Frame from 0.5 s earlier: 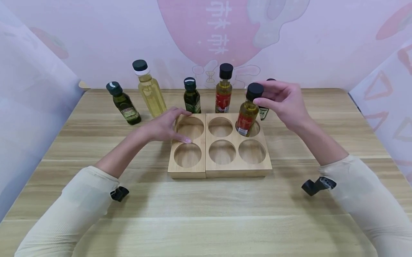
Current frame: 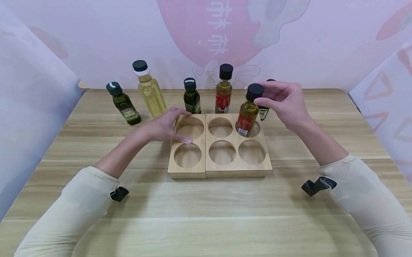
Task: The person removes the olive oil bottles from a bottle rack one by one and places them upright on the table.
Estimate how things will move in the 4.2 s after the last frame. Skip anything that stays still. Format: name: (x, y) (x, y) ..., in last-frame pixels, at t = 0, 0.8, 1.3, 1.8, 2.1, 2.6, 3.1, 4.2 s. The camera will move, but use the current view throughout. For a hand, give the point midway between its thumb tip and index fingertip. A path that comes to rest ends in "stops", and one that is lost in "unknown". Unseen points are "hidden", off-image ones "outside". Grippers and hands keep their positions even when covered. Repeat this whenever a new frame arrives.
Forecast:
olive oil bottle with red label and black cap: (248, 113) (258, 105) (270, 99) (283, 96) (290, 95) (296, 93) (298, 94) (295, 97)
right hand: (247, 95) (259, 79) (278, 67) (293, 66) (301, 64) (307, 63) (307, 66) (301, 74)

